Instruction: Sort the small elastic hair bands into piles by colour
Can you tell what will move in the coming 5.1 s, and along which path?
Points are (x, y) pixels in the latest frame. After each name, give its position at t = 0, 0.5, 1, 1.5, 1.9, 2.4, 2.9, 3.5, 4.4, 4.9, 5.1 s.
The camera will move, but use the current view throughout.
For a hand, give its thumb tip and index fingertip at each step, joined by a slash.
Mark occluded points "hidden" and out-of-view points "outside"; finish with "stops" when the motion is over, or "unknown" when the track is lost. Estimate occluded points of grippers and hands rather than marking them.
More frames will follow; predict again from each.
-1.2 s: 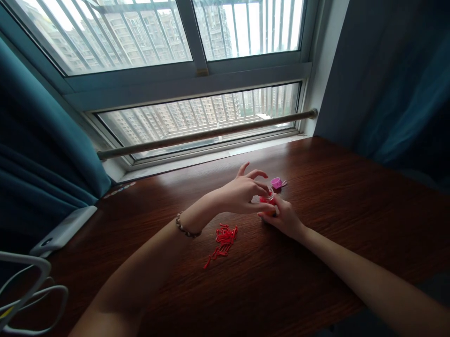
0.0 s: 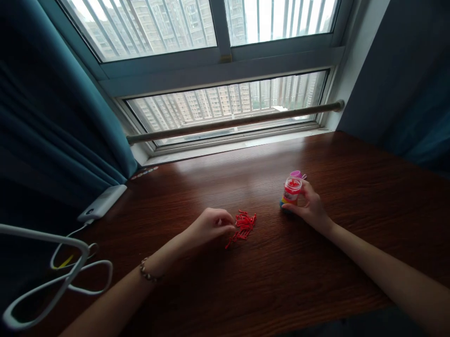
bunch of red hair bands: hidden hidden hidden (238, 223) (231, 229) (236, 209) (290, 183) (288, 189) hidden hidden hidden
left hand: (235, 228)/(234, 228) (230, 239)/(229, 241) (232, 233)/(231, 235) (228, 235)/(230, 237) (230, 232)/(233, 233) (228, 225)/(232, 222) (231, 228)/(235, 228) (232, 231)/(236, 231) (233, 232)/(236, 232) (243, 227)/(238, 225) (242, 226)/(239, 229)
right hand: (286, 203)/(294, 182) (243, 241)/(244, 239) (245, 233)/(241, 229) (242, 222)/(242, 225) (235, 229)/(233, 232) (242, 212)/(245, 215) (294, 180)/(293, 184) (296, 198)/(298, 204) (291, 191)/(288, 189) (255, 219)/(254, 222) (250, 217)/(250, 219)

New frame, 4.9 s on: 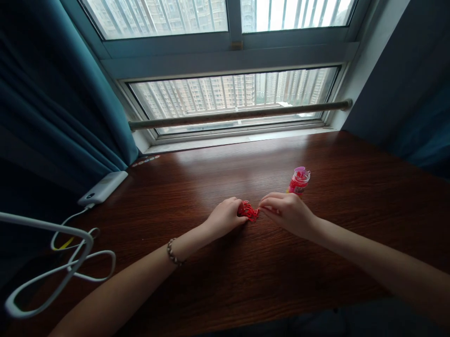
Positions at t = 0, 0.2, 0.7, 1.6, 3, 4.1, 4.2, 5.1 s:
bunch of red hair bands: (244, 209) (247, 210) (250, 208) (243, 194) (307, 174) hidden hidden hidden
bunch of red hair bands: hidden hidden hidden (252, 210) (254, 216) (245, 201) (243, 203) (298, 172)
left hand: (247, 218)/(242, 216) (246, 216)/(244, 220) (253, 213)/(253, 216) (243, 195)/(245, 195) (312, 176)/(305, 181) (237, 198)/(243, 196) (232, 198)/(238, 197) (243, 211)/(249, 208)
right hand: (263, 209)/(261, 212) (256, 208)/(255, 210) (260, 214)/(252, 204) (257, 209)/(251, 203) (258, 216)/(258, 220) (246, 200)/(243, 205) (248, 201)/(243, 204) (301, 172)/(300, 171)

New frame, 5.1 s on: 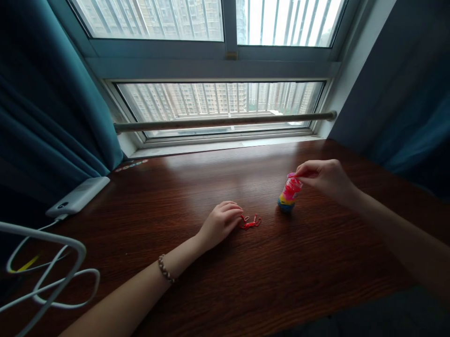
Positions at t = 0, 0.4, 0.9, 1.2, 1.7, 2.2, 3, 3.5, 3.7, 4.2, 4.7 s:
bunch of red hair bands: (250, 224) (252, 225) (254, 219) (247, 215) (236, 212) (293, 174) (301, 179) hidden hidden hidden hidden
small bunch of red hair bands: hidden hidden hidden (263, 220) (259, 221) (260, 220) (261, 219) (273, 205) (308, 163) (298, 175) (301, 176)
left hand: (240, 218)/(245, 215) (254, 232)/(251, 219) (254, 221)/(254, 224) (252, 213)/(250, 216) (241, 211)/(240, 212) (301, 175)/(299, 174) (310, 177)/(307, 185) (280, 166)/(278, 172) (256, 200)/(249, 201) (246, 222)/(242, 219) (246, 220)/(246, 221)
right hand: (296, 179)/(295, 178) (299, 186)/(295, 192) (296, 187)/(297, 191) (307, 184)/(300, 184) (260, 219)/(260, 222) (265, 218)/(262, 220) (267, 218)/(264, 221) (280, 204)/(276, 209) (306, 164)/(308, 168) (299, 174)/(298, 176) (304, 172)/(298, 175)

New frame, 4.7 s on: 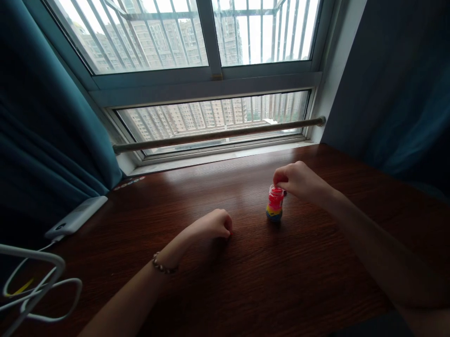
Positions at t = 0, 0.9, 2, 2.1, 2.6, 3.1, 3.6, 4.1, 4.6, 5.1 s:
clear jar of coloured hair bands: (275, 204) (275, 204) (275, 205) (276, 205) (271, 200) (269, 198) (267, 197) (261, 190) (252, 199) (251, 198)
left hand: (228, 235)/(230, 236) (277, 187)/(279, 189) (279, 215)/(278, 201) (278, 215)/(278, 201) (277, 219)/(272, 197) (267, 210)/(269, 198) (258, 204)/(269, 200) (257, 202)/(258, 190) (249, 209)/(249, 197) (244, 203)/(248, 196)
right hand: (280, 184)/(275, 187) (297, 201)/(298, 202) (285, 211)/(284, 211) (285, 212)/(284, 210) (278, 190)/(273, 187) (276, 185)/(273, 181) (277, 182)/(273, 186) (289, 154)/(292, 167) (279, 191)/(278, 182) (274, 194)/(273, 183)

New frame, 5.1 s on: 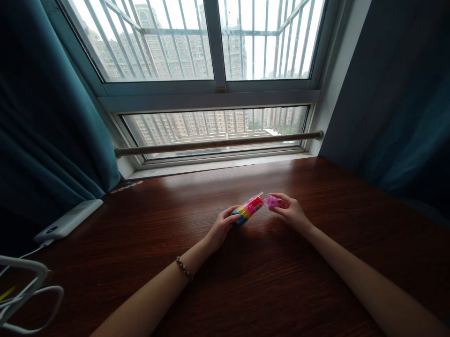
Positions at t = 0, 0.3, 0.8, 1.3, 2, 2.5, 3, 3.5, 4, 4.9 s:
pink jar lid with loop: (272, 201) (270, 200) (267, 205) (273, 213) (267, 204) stops
left hand: (241, 216)/(245, 208) (237, 210)/(241, 208) (234, 206)/(238, 209) (241, 217)/(242, 206) (235, 208)/(238, 206) (235, 208)/(239, 207) (235, 208)/(239, 206) (234, 208)/(238, 206) (234, 207)/(237, 205) (238, 213)/(238, 204)
right hand: (271, 208)/(270, 196) (271, 209)/(271, 197) (268, 211)/(267, 199) (276, 204)/(269, 204) (277, 202)/(270, 197) (278, 201)/(273, 195) (276, 204)/(271, 195) (276, 203)/(273, 195) (274, 204)/(271, 196) (270, 209)/(266, 201)

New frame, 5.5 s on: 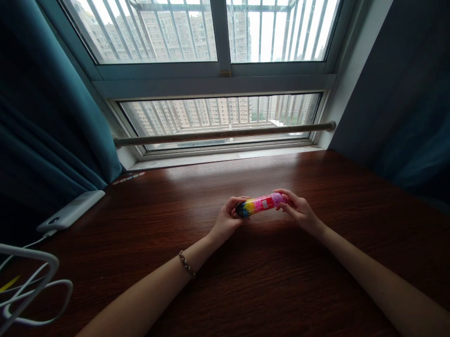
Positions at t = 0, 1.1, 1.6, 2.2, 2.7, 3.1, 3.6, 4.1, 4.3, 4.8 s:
clear jar of coloured hair bands: (256, 205) (265, 211) (276, 201) (310, 184) stops
pink jar lid with loop: (277, 199) (274, 192) (287, 187) (316, 170) (313, 172) stops
left hand: (251, 220)/(247, 203) (260, 235)/(261, 208) (261, 237)/(262, 214) (258, 233)/(262, 232) (258, 234)/(262, 235) (258, 234)/(262, 235) (238, 223)/(243, 216) (237, 300)/(248, 254) (237, 321)/(252, 265) (249, 278)/(259, 256)
right hand: (280, 205)/(275, 193) (276, 207)/(270, 199) (271, 211)/(275, 199) (305, 189)/(312, 180) (303, 191)/(311, 181) (304, 192)/(315, 175) (278, 215)/(276, 214) (244, 310)/(222, 268) (248, 333)/(218, 280) (238, 285)/(218, 266)

